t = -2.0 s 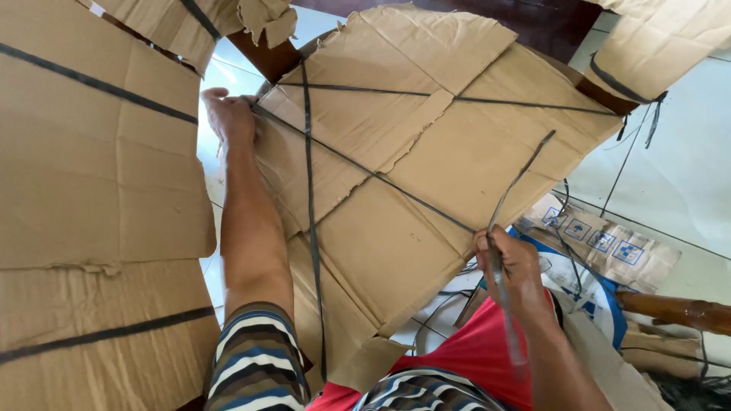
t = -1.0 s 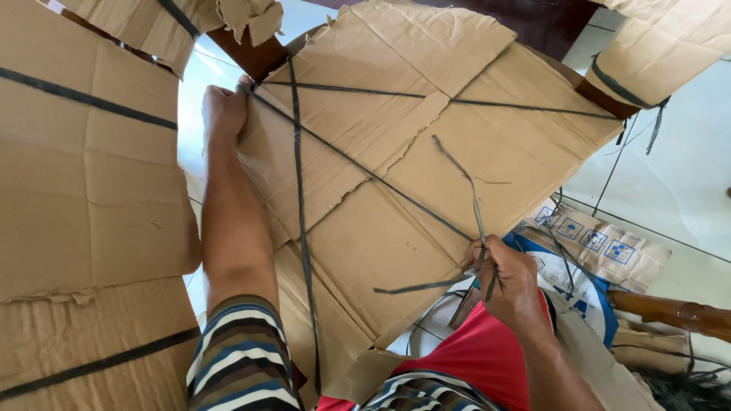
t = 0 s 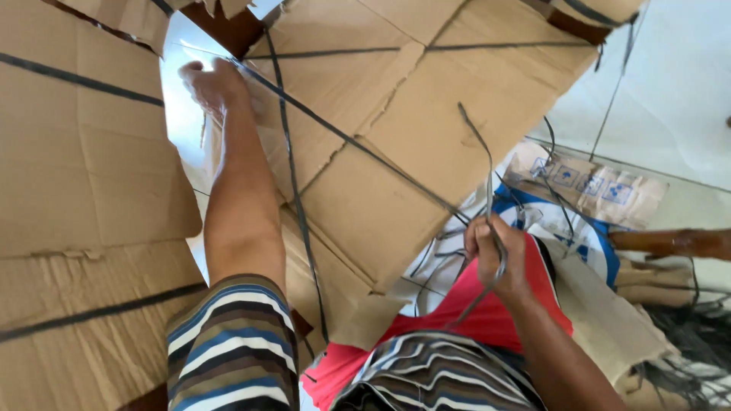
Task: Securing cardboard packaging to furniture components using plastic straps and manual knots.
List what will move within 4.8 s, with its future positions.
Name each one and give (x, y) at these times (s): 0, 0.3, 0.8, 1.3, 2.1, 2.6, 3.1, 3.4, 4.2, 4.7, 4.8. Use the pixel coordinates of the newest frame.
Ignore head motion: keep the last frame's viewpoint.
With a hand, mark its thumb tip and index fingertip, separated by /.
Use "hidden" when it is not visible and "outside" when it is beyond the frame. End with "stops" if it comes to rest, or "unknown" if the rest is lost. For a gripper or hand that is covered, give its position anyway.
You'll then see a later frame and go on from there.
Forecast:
black plastic strap: (411, 180) (412, 193) (400, 177) (404, 174) (398, 180) (401, 179) (403, 182) (403, 179) (393, 181) (389, 168) (391, 169)
left hand: (214, 69)/(201, 66) (260, 46)/(263, 43) (460, 231)/(471, 213) (469, 212)/(467, 215) (453, 205)/(441, 215) (460, 211)/(451, 223) (461, 215)/(459, 222) (464, 218)/(458, 226) (443, 198)/(442, 189) (446, 197)/(443, 194) (457, 212)/(446, 207)
right hand: (483, 226)/(473, 251) (472, 240)/(461, 256) (476, 219)/(467, 247) (501, 195)/(482, 211) (452, 217)/(467, 190) (454, 210)/(458, 204) (450, 212)/(451, 203) (454, 225)/(454, 219) (453, 216)/(455, 206) (470, 213)/(468, 222) (471, 211)/(466, 222)

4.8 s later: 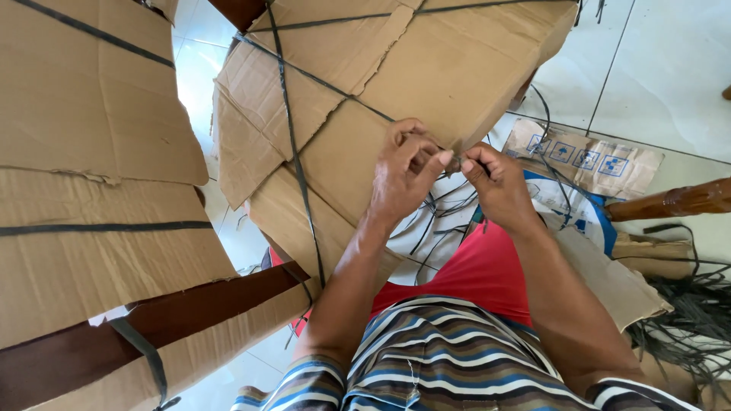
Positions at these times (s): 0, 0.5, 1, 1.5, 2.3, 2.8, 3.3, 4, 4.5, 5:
black plastic strap: (386, 118) (405, 138) (407, 153) (381, 132) (378, 133) (379, 131) (386, 138) (389, 143) (384, 140) (381, 138)
left hand: (448, 154)/(439, 152) (436, 164)/(433, 180) (391, 134)/(400, 157) (409, 127)/(416, 147) (432, 122)/(435, 145) (432, 127)/(430, 113) (436, 151)/(441, 159) (443, 163)/(452, 159) (436, 155)/(439, 159) (431, 151)/(434, 149)
right hand: (463, 157)/(458, 170) (448, 172)/(449, 186) (457, 184)/(451, 195) (470, 169)/(458, 190) (441, 173)/(433, 158) (438, 165)/(430, 161) (441, 164)/(436, 159) (452, 128)/(442, 117) (464, 136)/(460, 131) (442, 161)/(448, 148)

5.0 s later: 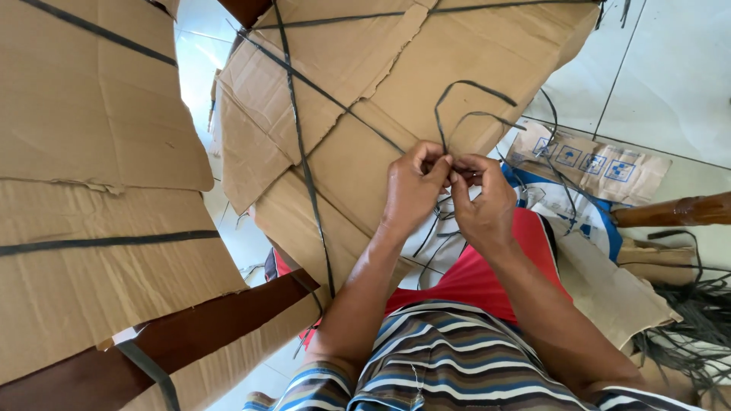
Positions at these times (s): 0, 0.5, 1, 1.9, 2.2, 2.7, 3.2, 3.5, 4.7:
left hand: (446, 159)/(449, 157) (433, 165)/(424, 139) (441, 180)/(426, 135) (452, 182)/(450, 171) (450, 175)/(445, 172) (438, 175)/(438, 182) (430, 174)/(431, 176) (436, 163)/(439, 172) (254, 328)/(225, 346)
right hand: (458, 170)/(464, 157) (450, 165)/(445, 161) (457, 166)/(452, 164) (457, 168)/(449, 180) (458, 166)/(452, 175) (457, 165)/(453, 171) (499, 171)/(490, 194) (501, 150)/(490, 177) outside

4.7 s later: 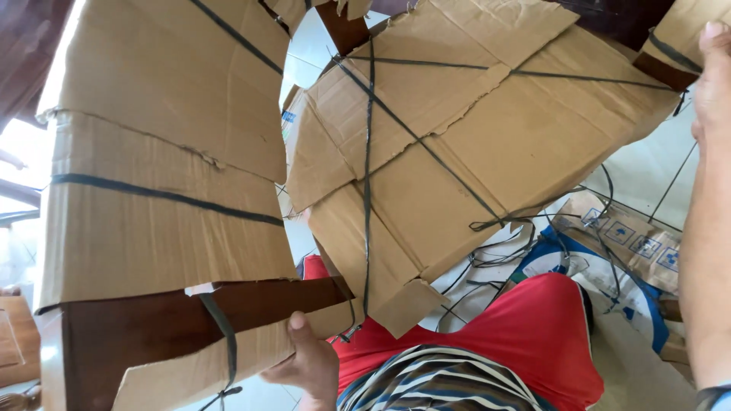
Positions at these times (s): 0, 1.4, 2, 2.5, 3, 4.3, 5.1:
cardboard-wrapped wooden chair: (400, 148) (386, 150) (395, 143) (374, 188) (347, 221) hidden (360, 211)
black plastic strap: hidden hidden hidden (252, 283) (252, 283) (248, 282) (231, 303)
left hand: (291, 311)/(258, 323) (318, 283)/(305, 292) (318, 277)/(293, 278) (323, 283)/(328, 284) (261, 315)/(256, 281) (306, 267)/(309, 262) (306, 278)/(306, 276)

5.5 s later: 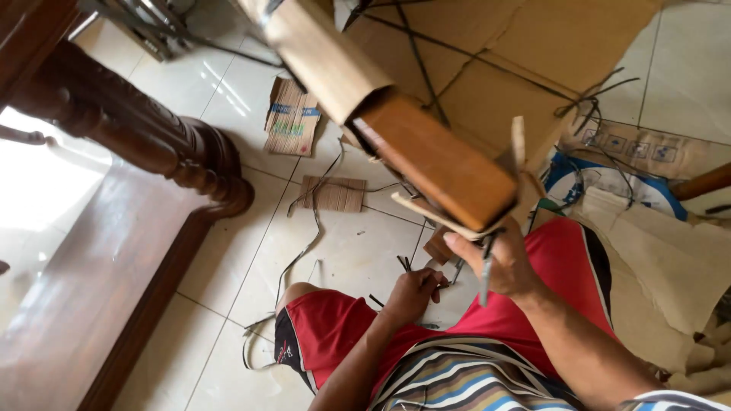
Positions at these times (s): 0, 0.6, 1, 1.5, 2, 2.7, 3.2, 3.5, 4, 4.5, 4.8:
black plastic strap: (377, 301) (481, 261) (522, 281) (540, 268) (575, 260) (611, 241) (605, 227) (610, 199) (517, 278) (333, 296) (333, 296)
left hand: (439, 275)/(443, 287) (496, 262)/(489, 294) (513, 264)/(503, 290) (515, 272)/(517, 278) (548, 261)/(546, 258) (578, 258)/(571, 253) (567, 247)/(563, 250) (572, 220)/(569, 225) (509, 294)/(508, 296) (305, 276)/(309, 274) (288, 284)/(270, 282)
right hand: (435, 233)/(444, 204) (477, 285)/(469, 258) (493, 280)/(490, 284) (525, 265)/(521, 276) (543, 265)/(540, 236) (570, 252)/(564, 256) (568, 241)/(562, 234) (566, 252)/(535, 238) (504, 280)/(499, 287) (505, 265)/(506, 259) (495, 260)/(506, 221)

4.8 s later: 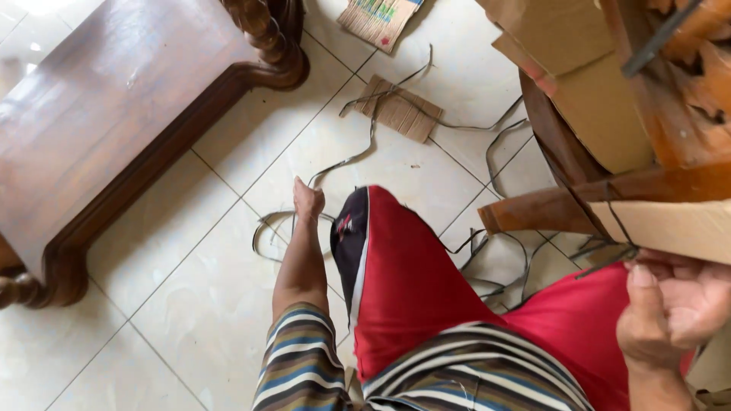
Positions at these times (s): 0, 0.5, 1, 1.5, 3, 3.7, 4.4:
long black plastic strap: (371, 137) (374, 144) (371, 144) (405, 196) (390, 193) (382, 187) (393, 178)
left hand: (317, 189)/(296, 178) (332, 196)/(334, 204) (376, 136)/(374, 134) (346, 140)/(348, 147) (458, 204)/(451, 206) (424, 188)/(424, 193) (429, 160)/(429, 166)
right hand: (644, 271)/(691, 234) (598, 282)/(636, 266) (423, 211)/(427, 184) (516, 248)/(502, 261) (476, 202)/(475, 213) (475, 209)/(469, 219) (472, 189)/(462, 181)

